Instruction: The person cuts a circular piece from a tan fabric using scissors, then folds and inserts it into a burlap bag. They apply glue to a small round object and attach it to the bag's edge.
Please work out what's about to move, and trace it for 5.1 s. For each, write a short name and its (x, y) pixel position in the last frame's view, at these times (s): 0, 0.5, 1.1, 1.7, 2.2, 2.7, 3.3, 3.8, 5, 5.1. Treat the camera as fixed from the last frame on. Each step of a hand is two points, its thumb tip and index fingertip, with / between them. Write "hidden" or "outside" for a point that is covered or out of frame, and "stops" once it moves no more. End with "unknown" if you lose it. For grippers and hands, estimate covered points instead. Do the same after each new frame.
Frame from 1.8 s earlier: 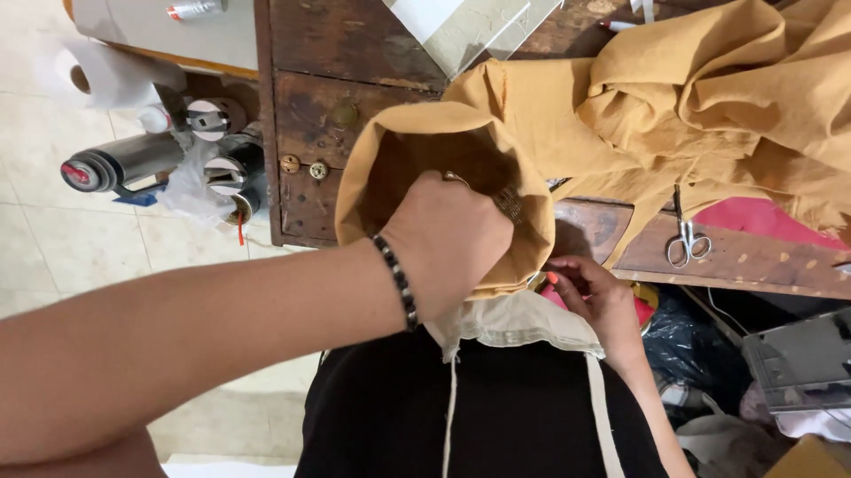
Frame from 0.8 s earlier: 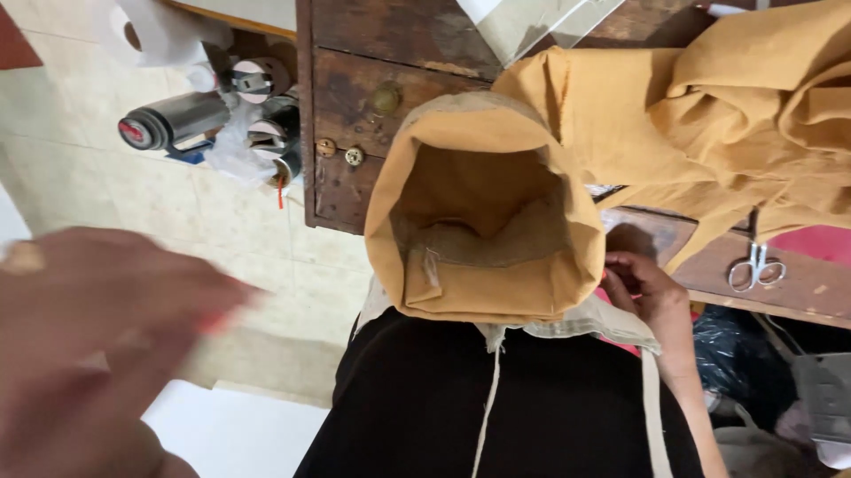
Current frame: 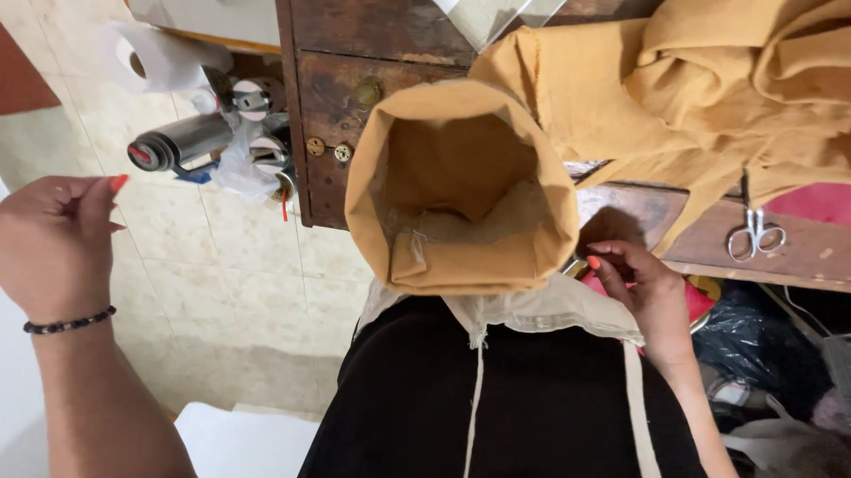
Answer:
burlap bag with tan lining: (461, 189) (461, 189) (458, 159) (460, 141) (453, 164) (455, 178) (450, 164) (440, 152) (463, 171) (463, 171)
left hand: (113, 175)/(114, 198) (146, 200)/(135, 239) (455, 228)/(453, 237) (444, 150)/(460, 129) (417, 168)/(454, 119) (402, 248)/(386, 250) (399, 264)/(426, 235) (387, 233)/(408, 220) (272, 252)/(218, 181) (347, 253)/(312, 169)
right hand: (594, 265)/(594, 248) (596, 304)/(597, 292) (535, 339)/(548, 309) (514, 272)/(512, 249) (526, 276)/(520, 261) (544, 262)/(526, 251) (536, 251)/(493, 245) (454, 189)/(474, 201) (629, 339)/(636, 329) (608, 339)/(618, 324)

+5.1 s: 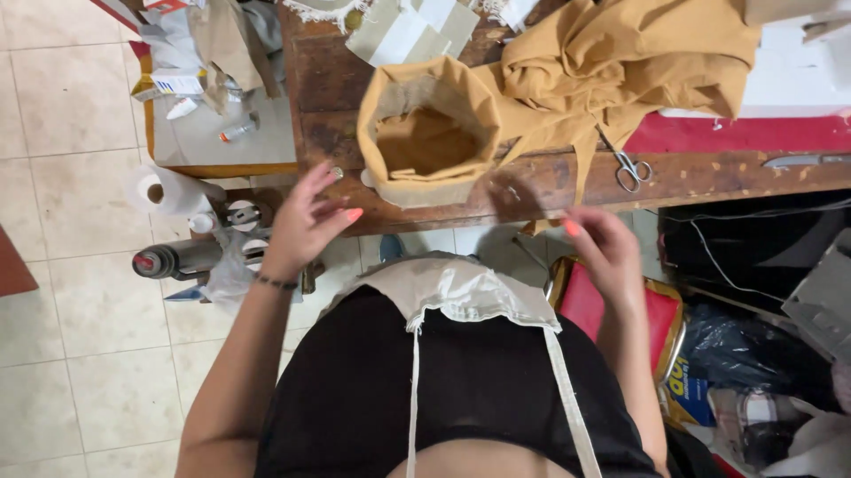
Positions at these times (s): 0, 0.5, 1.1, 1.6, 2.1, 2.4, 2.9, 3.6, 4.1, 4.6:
burlap bag with tan lining: (428, 130) (417, 133) (450, 146) (444, 132) stops
large olive-green button: (347, 129) (347, 129) (347, 129) (347, 129) (347, 129) (347, 129) (347, 129) (341, 124) (434, 219) (481, 204)
left hand: (356, 217)/(324, 161) (401, 215)/(379, 174) (374, 199)/(355, 178) (313, 168)/(316, 150) (311, 174)/(308, 159) (311, 177)/(306, 166) (318, 174)/(316, 167) (341, 131)/(340, 118) (431, 227)/(429, 215) (468, 209)/(453, 213)
right hand: (569, 225)/(571, 214) (484, 151)/(490, 149) (524, 200)/(524, 187) (582, 245)/(584, 237) (545, 248)/(546, 243) (525, 239)/(524, 230) (524, 240)/(524, 233) (524, 240)/(523, 237) (516, 227)/(512, 217) (491, 214)/(485, 211)

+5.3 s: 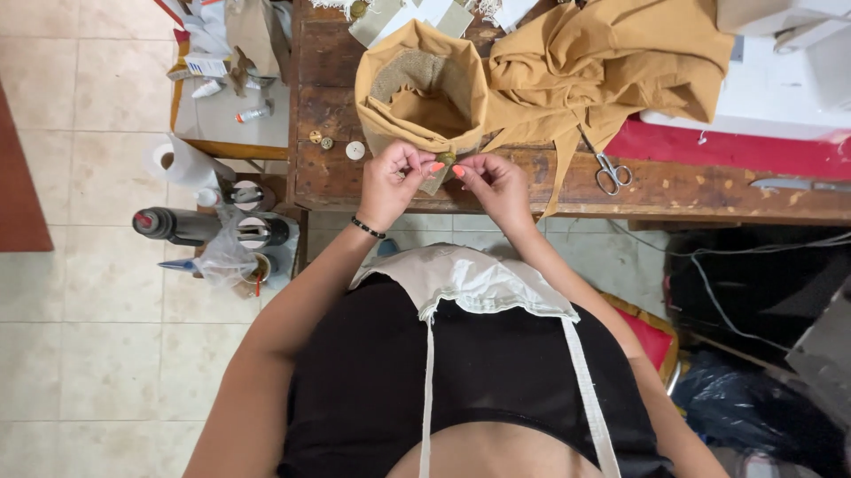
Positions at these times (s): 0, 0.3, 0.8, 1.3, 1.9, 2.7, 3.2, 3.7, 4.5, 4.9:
large olive-green button: (447, 158) (445, 164) (477, 223) (497, 226) (443, 217) hidden hidden (344, 95) hidden hidden
large olive-green button: (356, 6) (356, 6) (356, 6) (356, 6) (356, 6) (356, 6) (356, 6) (346, 3) outside (287, 51)
left hand: (433, 164)/(418, 169) (431, 168)/(417, 175) (475, 228)/(473, 228) (499, 226)/(505, 212) (433, 212)/(439, 182) (325, 153)/(328, 130) (346, 103)/(338, 55) (359, 17)/outside (316, 4)/outside (273, 71)/(295, 37)
right hand: (458, 169)/(459, 164) (463, 178)/(464, 169) (481, 229)/(480, 200) (501, 229)/(497, 210) (453, 224)/(457, 199) (431, 209)/(436, 212) (437, 215)/(443, 216) (456, 236)/(458, 239) (457, 235)/(458, 242) (470, 213)/(473, 220)

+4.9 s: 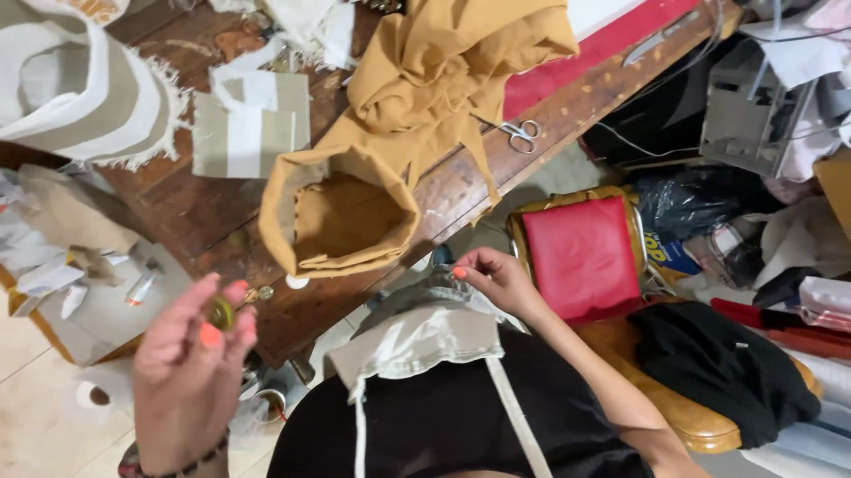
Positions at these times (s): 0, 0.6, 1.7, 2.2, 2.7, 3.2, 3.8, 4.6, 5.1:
large crumpled tan fabric: (439, 73) (452, 61) hidden hidden hidden outside stops
clear glue bottle: hidden hidden hidden (488, 10) (488, 10) (445, 25) (687, 48) (685, 80) (677, 103)
large olive-green button: (219, 313) (462, 294) (424, 333) (447, 291) (459, 280) (459, 277) (542, 171) (549, 177) (546, 181)
left hand: (221, 340)/(209, 288) (476, 314)/(465, 275) (439, 351)/(422, 321) (464, 310)/(448, 277) (476, 298)/(458, 264) (475, 295)/(459, 263) (555, 191)/(519, 161) (563, 200)/(532, 165) (560, 201)/(533, 166)
right hand: (456, 271)/(461, 273) (543, 41)/outside unknown

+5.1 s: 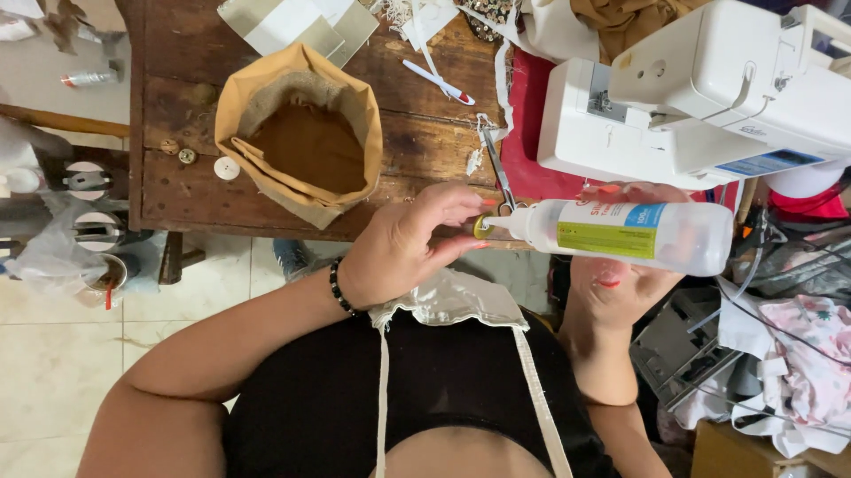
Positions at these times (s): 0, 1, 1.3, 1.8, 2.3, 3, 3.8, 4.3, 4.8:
clear glue bottle: (618, 231) (609, 258) (616, 254) (607, 255) (622, 245) (617, 257) (622, 261) (625, 260) (629, 256)
left hand: (480, 253)/(479, 202) (478, 254)/(466, 205) (476, 255)/(463, 204) (479, 261)/(468, 214) (477, 258)/(465, 209) (478, 257)/(454, 208) (478, 259)/(458, 213) stops
right hand: (613, 265)/(654, 203) (604, 283)/(630, 228) (599, 295)/(642, 224) (587, 295)/(631, 224) (603, 288)/(647, 215) (599, 290)/(632, 228) (601, 296)/(641, 229) (609, 292)/(648, 231) (600, 298)/(651, 226)

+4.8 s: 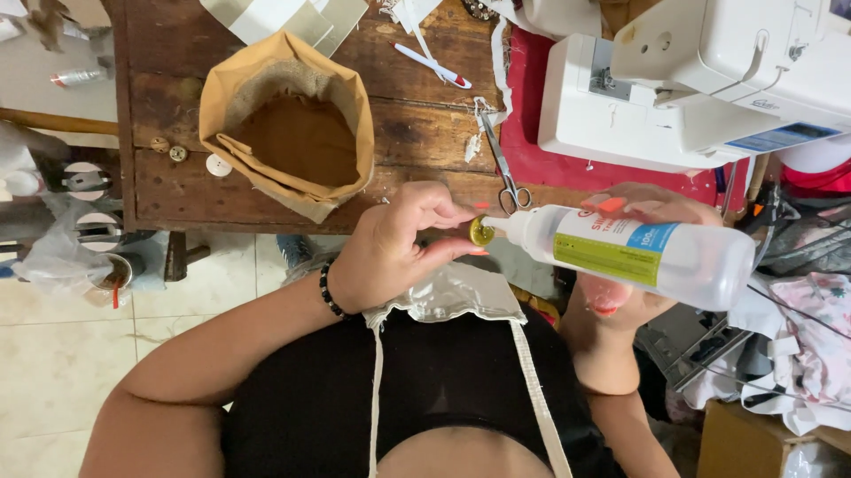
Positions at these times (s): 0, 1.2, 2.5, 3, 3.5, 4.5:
clear glue bottle: (628, 250) (603, 175) (483, 119) (465, 134) stops
large olive-green button: (481, 230) (465, 218) (325, 263) (331, 220) (326, 209) (321, 212)
left hand: (475, 255)/(451, 211) (464, 235)/(439, 199) (319, 271)/(285, 257) (321, 216)/(311, 217) (319, 208)/(326, 207) (308, 213)/(312, 216)
right hand: (599, 292)/(653, 214) (644, 195)/(612, 167) (453, 132)/(487, 107) (383, 234)/(403, 220) (348, 251)/(365, 233) (341, 260)/(355, 243)

